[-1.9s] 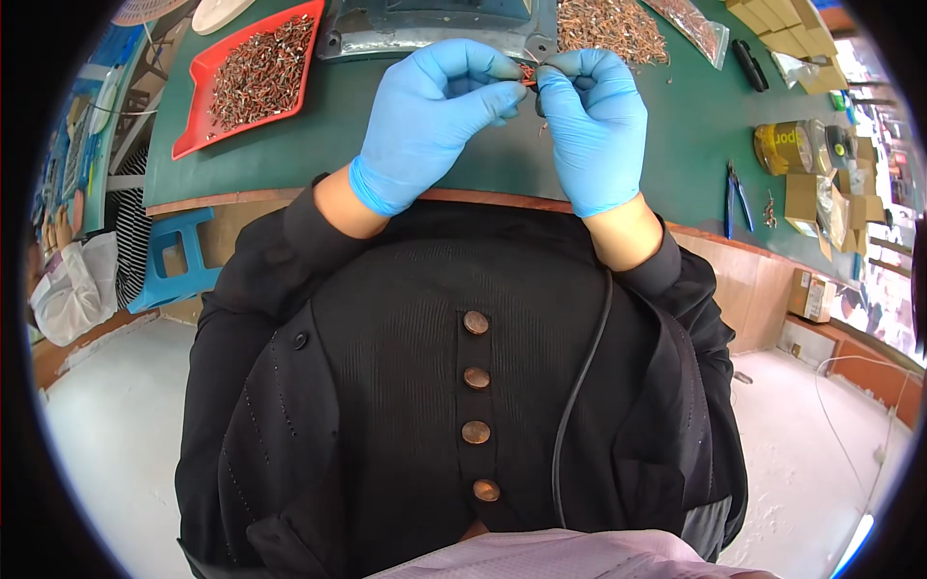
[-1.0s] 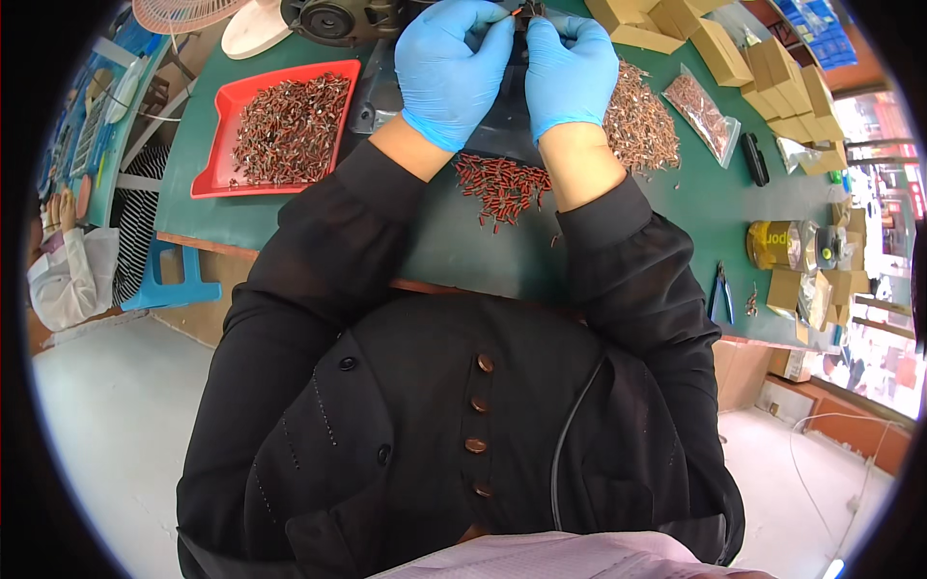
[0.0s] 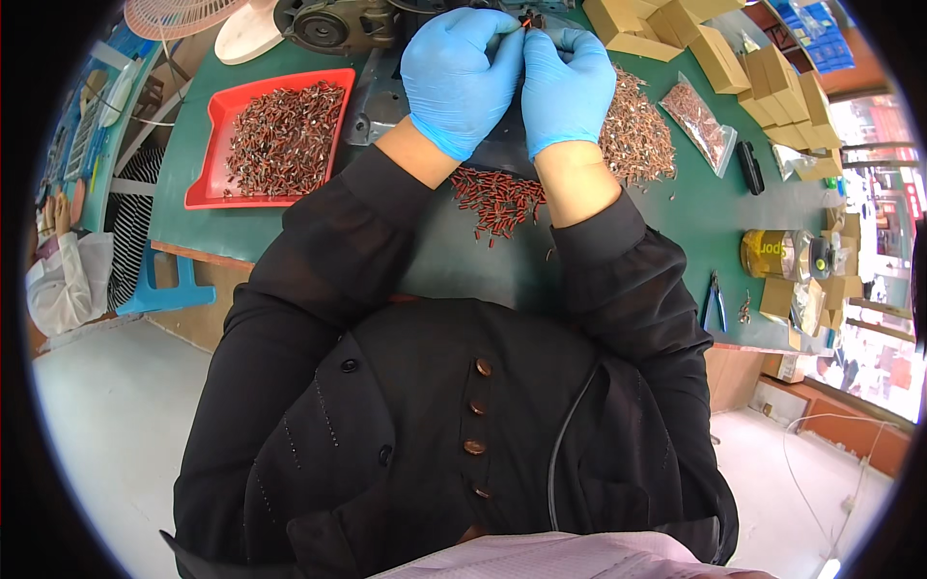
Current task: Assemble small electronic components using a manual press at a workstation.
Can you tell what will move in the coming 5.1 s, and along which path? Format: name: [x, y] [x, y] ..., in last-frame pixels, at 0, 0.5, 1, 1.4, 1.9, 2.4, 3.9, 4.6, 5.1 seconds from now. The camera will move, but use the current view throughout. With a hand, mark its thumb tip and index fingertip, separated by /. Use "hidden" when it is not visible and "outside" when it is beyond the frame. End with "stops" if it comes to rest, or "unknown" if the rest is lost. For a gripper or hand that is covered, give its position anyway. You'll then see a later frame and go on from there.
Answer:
small red cylindrical component: [526, 22] [492, 110] [424, 161] [382, 198] hidden hidden hidden hidden hidden
small metal terminal: [530, 17] [502, 106] [434, 157] [392, 194] hidden hidden hidden hidden hidden
small red cylindrical component: hidden hidden hidden hidden hidden hidden [542, 261] [534, 224] [515, 53]
small metal terminal: hidden hidden hidden hidden hidden [551, 265] [549, 254] [545, 203] [529, 46]
left hand: [527, 33]/[520, 25] [466, 119]/[471, 105] [311, 205]/[322, 189] [359, 205]/[369, 196] [305, 170]/[301, 156] [529, 278]/[539, 260] [529, 270]/[535, 253] [520, 237]/[519, 222] [513, 67]/[506, 60]
right hand: [533, 35]/[539, 38] [597, 167]/[593, 159] [568, 268]/[569, 254] [575, 279]/[575, 270] [566, 257]/[566, 249] [560, 270]/[560, 262] [552, 261]/[553, 251] [544, 211]/[550, 207] [535, 65]/[531, 64]

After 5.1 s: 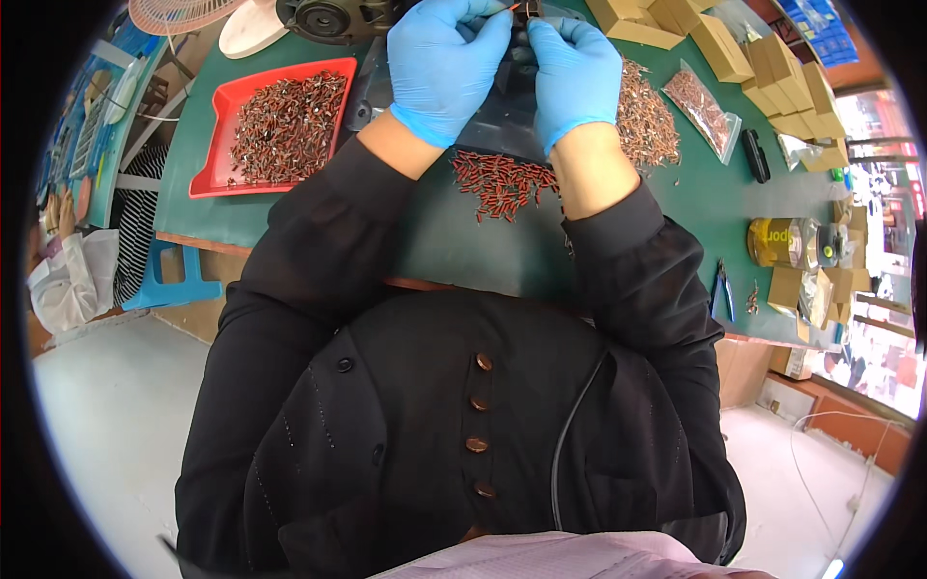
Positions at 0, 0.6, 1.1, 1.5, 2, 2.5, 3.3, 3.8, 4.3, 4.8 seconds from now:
small red cylindrical component: [514, 7] outside outside [500, 56] hidden hidden hidden hidden hidden hidden
small metal terminal: [527, 10] outside outside [511, 53] hidden hidden hidden hidden hidden hidden
left hand: [512, 18]/[507, 14] [524, 3]/outside outside [481, 70]/[487, 59] [298, 110]/[294, 103] [479, 196]/[479, 191] [514, 202]/[517, 198] [525, 197]/[532, 193] [506, 204]/[511, 201] [536, 217]/[544, 202]
right hand: [533, 25]/[530, 27] [532, 11]/[529, 12] outside/[531, 6] [573, 97]/[567, 93] [597, 204]/[599, 196] [579, 198]/[591, 198] [596, 196]/[603, 190] [613, 197]/[623, 191] [605, 209]/[608, 203] [585, 223]/[578, 214]

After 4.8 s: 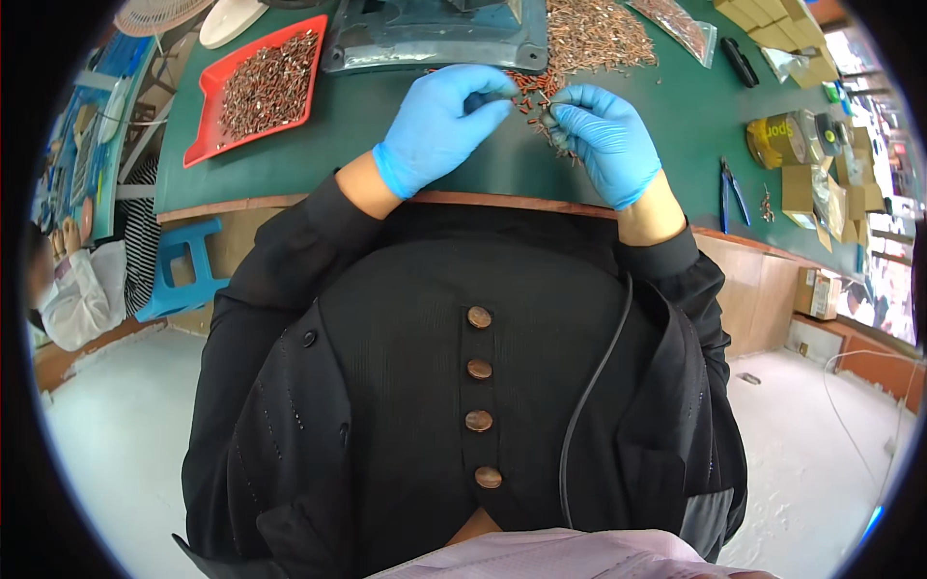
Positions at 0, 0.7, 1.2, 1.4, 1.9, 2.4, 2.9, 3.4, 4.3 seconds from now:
small red cylindrical component: hidden hidden hidden hidden [497, 109] [507, 86] outside outside outside
small metal terminal: [547, 106] [522, 112] [525, 118] [516, 117] [515, 101] [516, 75] outside outside outside
left hand: [501, 108]/[507, 93] [509, 111]/[519, 107] [452, 99]/[458, 88] [460, 126]/[462, 117] [490, 116]/[491, 103] [497, 101]/[495, 85] [446, 2]/outside outside outside
right hand: [557, 110]/[549, 103] [530, 126]/[536, 112] [538, 118]/[539, 111] [532, 124]/[531, 116] [525, 107]/[523, 102] [522, 83]/[530, 77] [496, 8]/[503, 7] outside outside

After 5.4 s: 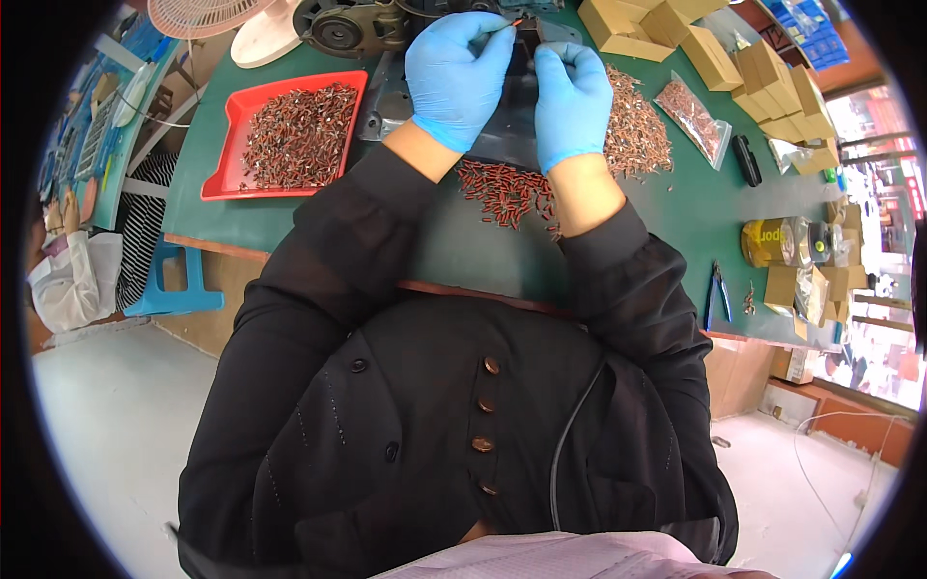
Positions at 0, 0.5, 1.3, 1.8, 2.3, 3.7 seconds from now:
small red cylindrical component: [516, 23] [496, 87] [453, 119] [457, 178] [464, 184] [596, 274]
small metal terminal: [521, 20] [507, 85] [464, 115] [467, 178] [476, 180] [602, 276]
left hand: [515, 34]/[511, 25] [484, 97]/[484, 89] [435, 133]/[437, 122] [445, 185]/[447, 174] [454, 192]/[454, 185] [573, 274]/[586, 267]
right hand: [546, 53]/[546, 51] [593, 132]/[587, 129] [572, 242]/[582, 230] [574, 262]/[581, 251] [585, 259]/[586, 253] [611, 250]/[609, 230]

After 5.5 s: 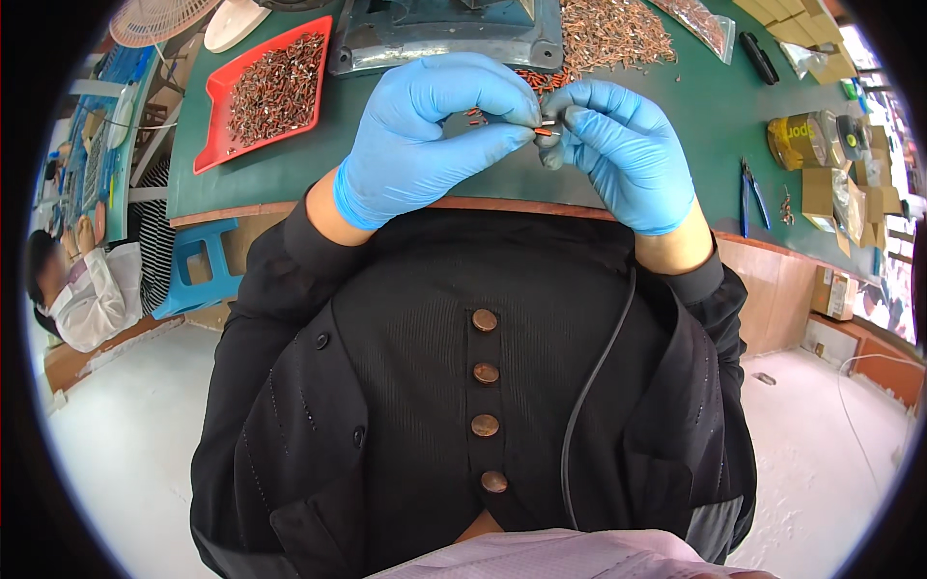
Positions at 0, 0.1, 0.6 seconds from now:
right hand: [575, 121]/[550, 101] [573, 120]/[550, 107] [556, 131]/[542, 120]

